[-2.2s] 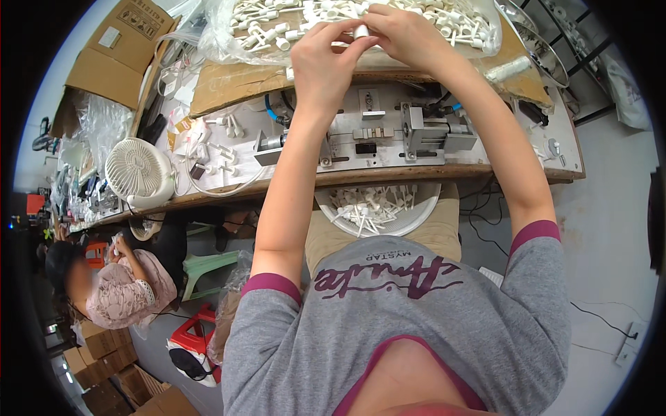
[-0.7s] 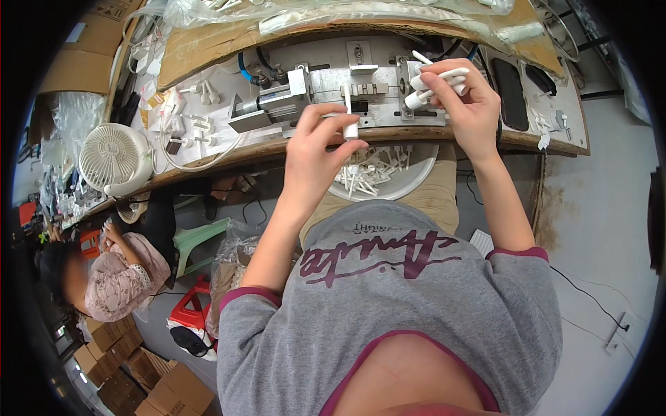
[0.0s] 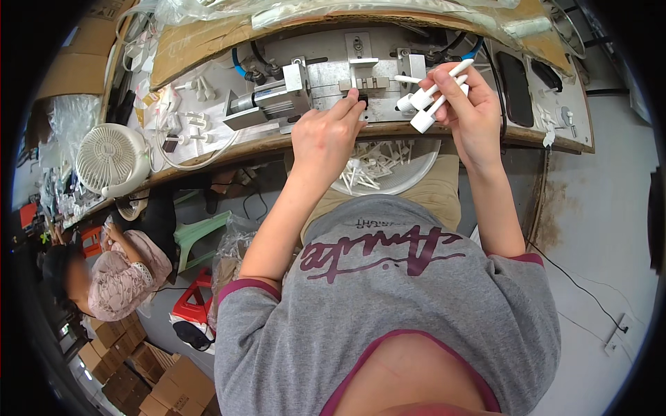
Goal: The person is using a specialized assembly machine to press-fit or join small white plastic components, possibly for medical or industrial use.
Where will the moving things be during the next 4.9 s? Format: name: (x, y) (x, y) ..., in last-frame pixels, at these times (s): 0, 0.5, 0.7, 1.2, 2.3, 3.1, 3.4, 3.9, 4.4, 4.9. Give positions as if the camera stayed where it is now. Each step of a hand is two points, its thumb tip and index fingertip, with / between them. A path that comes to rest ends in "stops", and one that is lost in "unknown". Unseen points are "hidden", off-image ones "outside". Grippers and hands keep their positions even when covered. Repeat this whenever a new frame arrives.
bunch of white plastic stems: (432, 96) (394, 115) (361, 106) (315, 122) (317, 118) (302, 118) (329, 109) (312, 94) (355, 108) (354, 82)
white plastic stem with cap: hidden hidden (387, 102) (356, 92) (352, 80) hidden hidden hidden hidden hidden
white plastic stem with cap: hidden hidden hidden hidden (335, 129) (353, 89) (354, 91) hidden hidden hidden
white plastic stem with cap: hidden hidden hidden hidden hidden hidden (341, 120) (353, 79) hidden hidden
left hand: (362, 123)/(362, 104) (416, 141)/(389, 84) (379, 118)/(376, 93) (300, 104)/(322, 116) (311, 102)/(339, 99) (257, 103)/(310, 117) (314, 100)/(349, 101) (330, 119)/(313, 76) (360, 131)/(355, 112) (360, 126)/(360, 106)
right hand: (440, 74)/(432, 71) (391, 99)/(382, 99) (402, 94)/(383, 86) (366, 131)/(359, 115) (349, 149)/(343, 131) (355, 127)/(357, 109) (353, 153)/(351, 132) (367, 120)/(367, 117) outside (388, 2)/(385, 5)

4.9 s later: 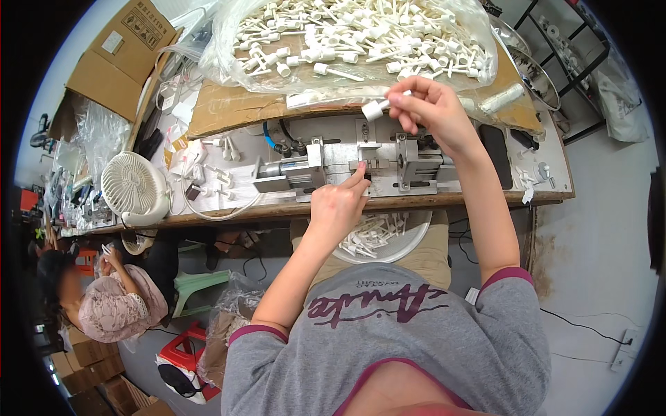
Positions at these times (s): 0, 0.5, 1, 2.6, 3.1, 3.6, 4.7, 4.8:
white plastic stem with cap: (383, 105) (378, 180) (504, 164) (362, 162) (365, 186) hidden hidden hidden
white plastic stem with cap: hidden hidden hidden (393, 57) (389, 137) (362, 166) hidden hidden
white plastic stem with cap: hidden hidden hidden hidden (384, 126) (410, 159) (395, 208) (389, 204)
left hand: (364, 200)/(365, 182) (381, 193)/(383, 182) (453, 210)/(456, 155) (366, 200)/(367, 187) (387, 190)/(374, 164) (365, 200)/(369, 185) (383, 227)/(394, 212) (380, 225)/(387, 211)
right hand: (393, 98)/(391, 99) (416, 164)/(412, 157) (513, 167)/(509, 164) (394, 62)/(396, 50) (387, 149)/(388, 134) (416, 174)/(411, 153) (406, 187)/(395, 191) (400, 197)/(386, 197)

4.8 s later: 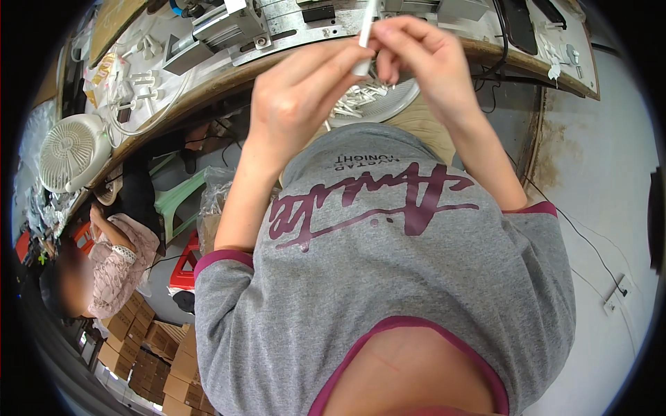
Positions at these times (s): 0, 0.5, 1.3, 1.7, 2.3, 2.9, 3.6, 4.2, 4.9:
white plastic stem with cap: (365, 36) outside (315, 17) hidden hidden hidden hidden hidden hidden
left hand: (356, 71)/(363, 49) (326, 45)/(325, 26) (342, 77)/(336, 66) (366, 127)/(353, 90) (342, 110)/(334, 95) (344, 124)/(343, 107) (345, 130)/(349, 110) (341, 46)/outside outside
right hand: (385, 31)/(362, 33) (370, 88)/(371, 90) (374, 88)/(371, 79) (363, 82)/(369, 77) (369, 110)/(372, 103) (375, 44)/(360, 22) unknown

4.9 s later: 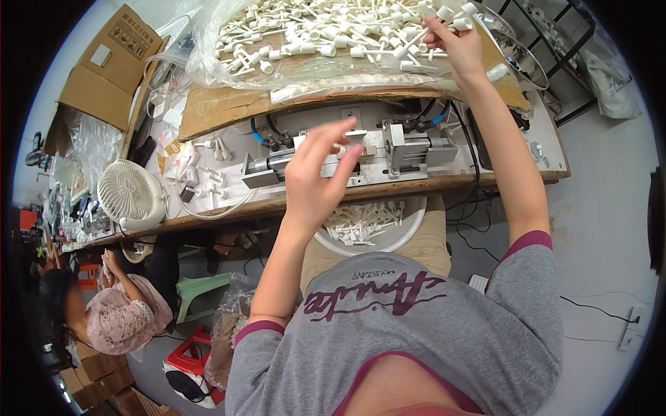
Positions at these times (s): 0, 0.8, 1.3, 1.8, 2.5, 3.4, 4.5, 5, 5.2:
bunch of white plastic stems: (447, 23) (424, 136) (408, 163) (389, 177) (395, 182) (408, 170) (384, 159) (344, 155) (346, 149)
left hand: (351, 148)/(351, 119) (352, 194)/(354, 180) (351, 186)/(353, 171) (361, 196)/(360, 176) (382, 215)/(380, 182) (365, 195)/(365, 172) (354, 186)/(352, 169) outside outside
right hand: (428, 21)/(425, 20) (402, 134)/(395, 128) (396, 162)/(393, 152) (384, 179)/(380, 160) (397, 180)/(388, 157) (413, 151)/(401, 156) (381, 187)/(386, 170) (356, 187)/(353, 180) (355, 182)/(357, 179)

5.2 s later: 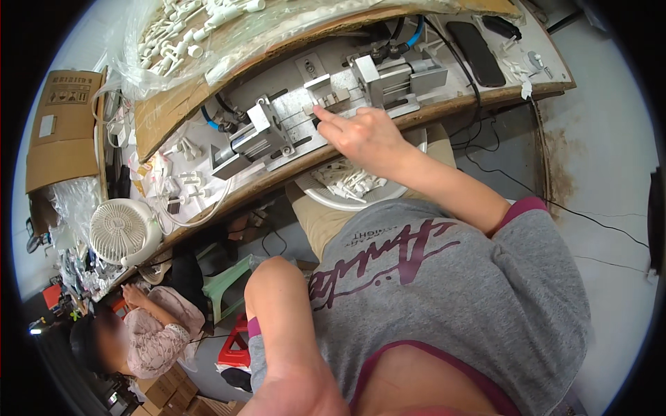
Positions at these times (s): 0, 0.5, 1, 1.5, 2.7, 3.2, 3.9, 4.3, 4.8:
bunch of white plastic stems: hidden hidden (234, 14) (246, 12) (303, 83) (286, 139) (270, 159) (275, 152) (275, 119)
white plastic stem with cap: hidden hidden hidden hidden hidden (331, 114) (315, 110) hidden hidden
white plastic stem with cap: hidden hidden hidden hidden hidden hidden hidden (332, 117) (316, 102)
left hand: outside outside outside (335, 308)/(266, 321) (293, 92)/(320, 75) (292, 131)/(310, 152) (260, 145)/(281, 131) (286, 144)/(297, 129) (293, 150)/(273, 119)
right hand: (336, 135)/(337, 132) (326, 128)/(329, 118) (242, 23)/outside (262, 19)/(235, 8) (335, 117)/(309, 93) (352, 141)/(339, 125) (337, 143)/(318, 127) (344, 145)/(336, 130) (338, 134)/(334, 129)

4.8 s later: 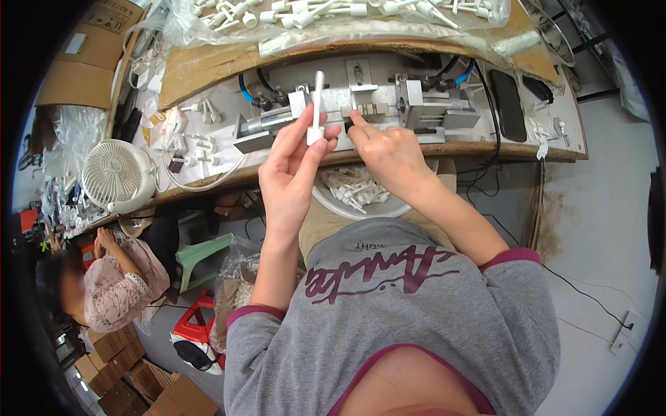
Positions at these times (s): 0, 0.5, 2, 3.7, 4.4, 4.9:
bunch of white plastic stems: (316, 110) (352, 118) hidden hidden hidden hidden
bunch of white plastic stems: hidden (295, 9) (437, 83) (410, 139) (398, 156) (415, 127)
white plastic stem with cap: hidden hidden hidden (366, 129) (357, 116) hidden
white plastic stem with cap: hidden hidden hidden hidden (386, 134) (353, 111)
left hand: (325, 146)/(314, 110) (357, 151)/(353, 136) (360, 149)/(363, 131) (369, 159)/(371, 139) (386, 162)/(381, 137) (360, 149)/(360, 134)
right hand: (365, 143)/(363, 137) (303, 8)/outside (407, 88)/(405, 84) (406, 131)/(396, 110) (398, 146)/(391, 128) (397, 144)/(404, 100)

